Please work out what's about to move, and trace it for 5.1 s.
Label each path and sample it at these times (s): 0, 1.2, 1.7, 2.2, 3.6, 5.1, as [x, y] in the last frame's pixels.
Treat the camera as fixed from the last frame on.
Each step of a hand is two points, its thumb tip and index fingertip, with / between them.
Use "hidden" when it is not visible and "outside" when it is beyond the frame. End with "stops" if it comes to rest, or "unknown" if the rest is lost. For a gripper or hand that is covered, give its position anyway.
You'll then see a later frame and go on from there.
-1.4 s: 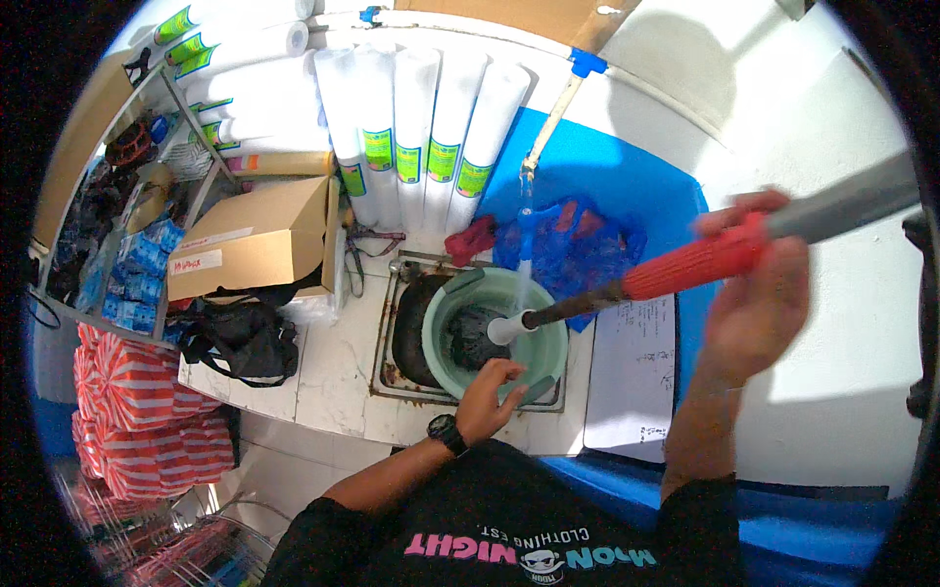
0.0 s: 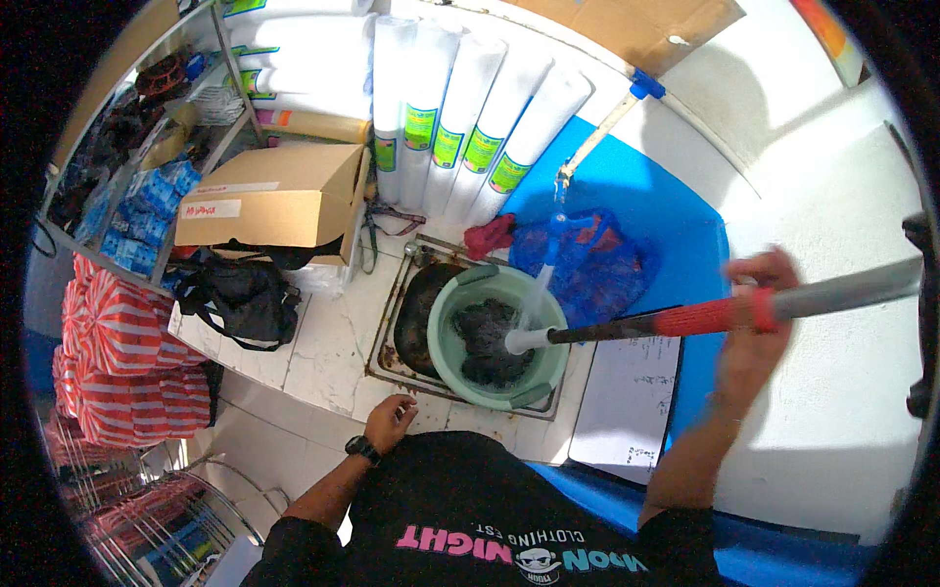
twist mop with gray pole and red grip: [705, 317] [656, 288] [668, 307] [675, 308] [757, 308] [695, 318]
left hand: [417, 410]/[413, 398] [438, 397]/[439, 363] [439, 397]/[445, 367] [453, 365]/[427, 339] [439, 364]/[424, 350] [438, 367]/[427, 353]
right hand: [725, 284]/[762, 248] [634, 301]/[678, 252] [666, 304]/[692, 276] [664, 296]/[694, 264] [707, 315]/[757, 288] [648, 325]/[682, 296]

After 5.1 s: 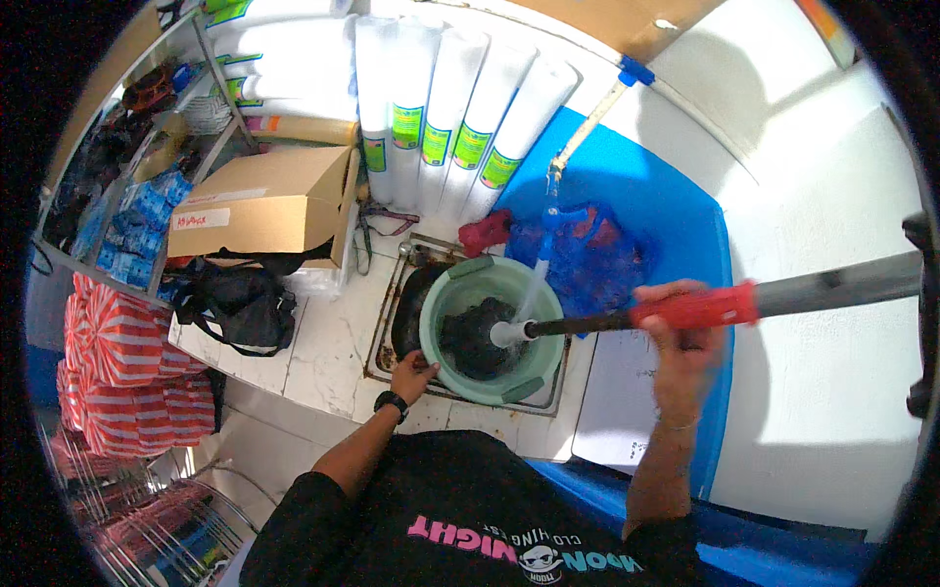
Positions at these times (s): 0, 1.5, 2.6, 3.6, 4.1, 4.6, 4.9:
twist mop with gray pole and red grip: [693, 310] [646, 329] [643, 320] [652, 317] [668, 322] [694, 342] [744, 312]
right hand: [644, 319]/[679, 288] [602, 338]/[631, 300] [605, 330]/[637, 290] [625, 324]/[663, 287] [643, 325]/[689, 287] [671, 325]/[705, 307] [700, 331]/[752, 299]

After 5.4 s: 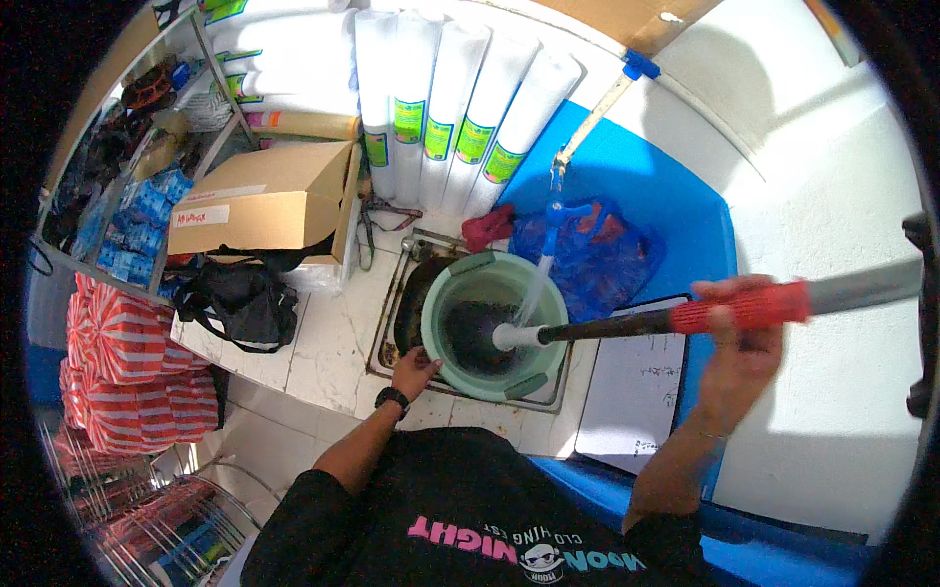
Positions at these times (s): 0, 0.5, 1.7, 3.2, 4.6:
twist mop with gray pole and red grip: [737, 310] [715, 300] [790, 313] [710, 301] [664, 321]
right hand: [706, 310]/[741, 287] [689, 306]/[727, 279] [736, 309]/[788, 291] [664, 316]/[716, 280] [632, 324]/[667, 288]

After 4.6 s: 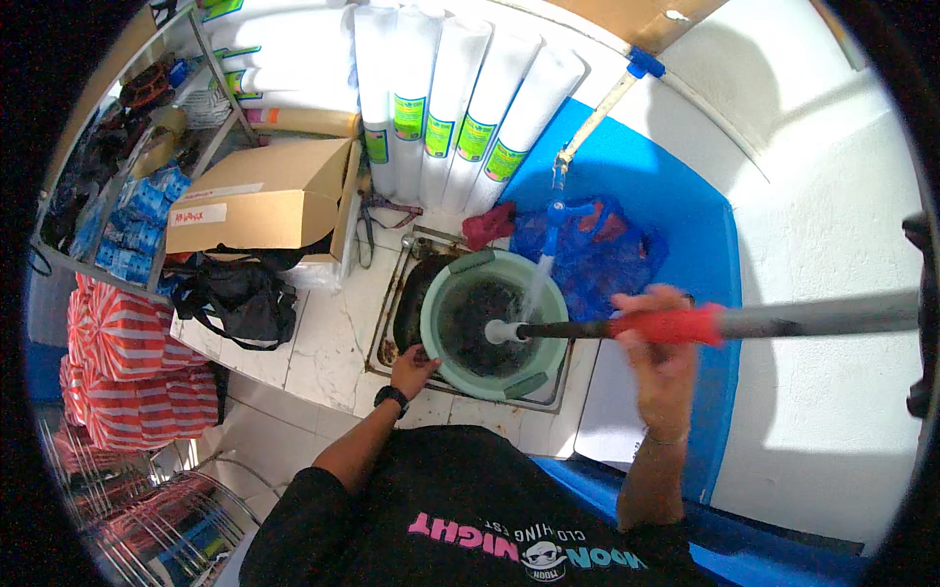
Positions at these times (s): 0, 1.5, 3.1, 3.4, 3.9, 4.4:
twist mop with gray pole and red grip: [665, 326] [786, 334] [655, 328] [711, 303] [725, 311] [757, 344]
light green plastic basin: [493, 323] [494, 324] [496, 342] stops
left hand: [439, 362]/[425, 346] [440, 362]/[424, 347] [642, 361]/[623, 329] [677, 358]/[667, 302] [699, 353]/[705, 311] [690, 379]/[680, 368]
right hand: [633, 328]/[669, 292] [703, 314]/[747, 302] [734, 370]/[761, 271] [807, 309]/[849, 246] [850, 326]/[801, 303] [823, 438]/[796, 372]

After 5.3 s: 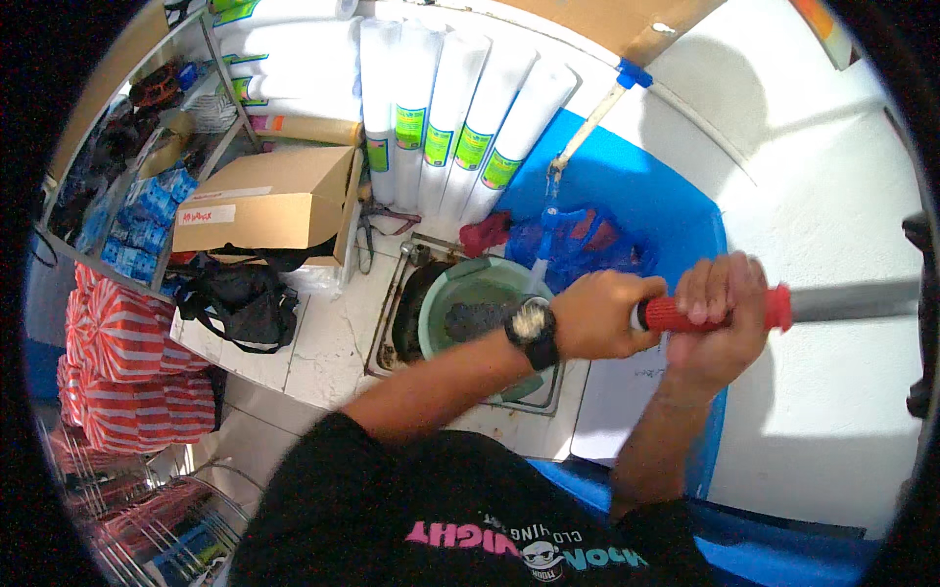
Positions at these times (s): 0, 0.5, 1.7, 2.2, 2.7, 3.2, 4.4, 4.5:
twist mop with gray pole and red grip: [698, 311] [763, 328] [664, 280] [639, 225] [617, 172] [751, 268] [648, 204] [644, 191]
left hand: [660, 336]/[662, 306] [680, 371]/[668, 359] [610, 321]/[606, 305] [602, 290]/[600, 279] [601, 252]/[588, 262] [661, 334]/[650, 329] [620, 275]/[604, 264] [612, 262]/[596, 254]
right hand: [742, 263]/[737, 299] [796, 399]/[790, 365] [630, 248]/[648, 282] [630, 224]/[618, 206] [549, 258]/[555, 237] [759, 295]/[742, 298] [586, 303]/[600, 285] [563, 324]/[580, 312]

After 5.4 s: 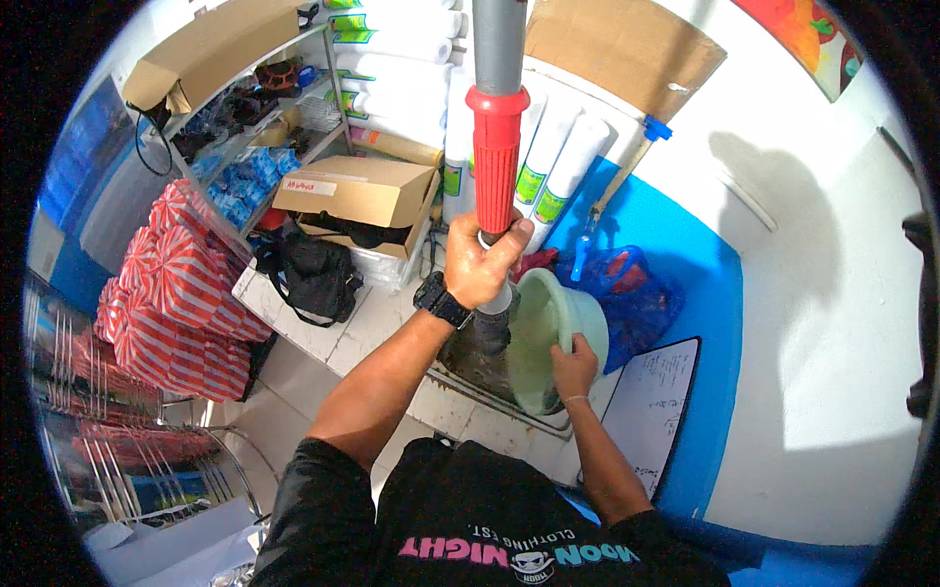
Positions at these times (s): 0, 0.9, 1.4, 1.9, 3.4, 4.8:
twist mop with gray pole and red grip: [496, 161] [465, 180] [481, 107] [640, 243] [633, 184] [626, 190]
light green plastic basin: [555, 339] [556, 339] [527, 342] [529, 359] stops
left hand: [527, 226]/[520, 232] [507, 243]/[502, 253] [525, 207]/[519, 215] [618, 313]/[610, 312] [615, 254]/[597, 238] [610, 261]/[593, 245]
right hand: [558, 346]/[565, 345] [563, 367]/[571, 364] [577, 368]/[579, 362] [690, 320]/[669, 215] [608, 164]/[604, 192] [601, 180]/[599, 210]

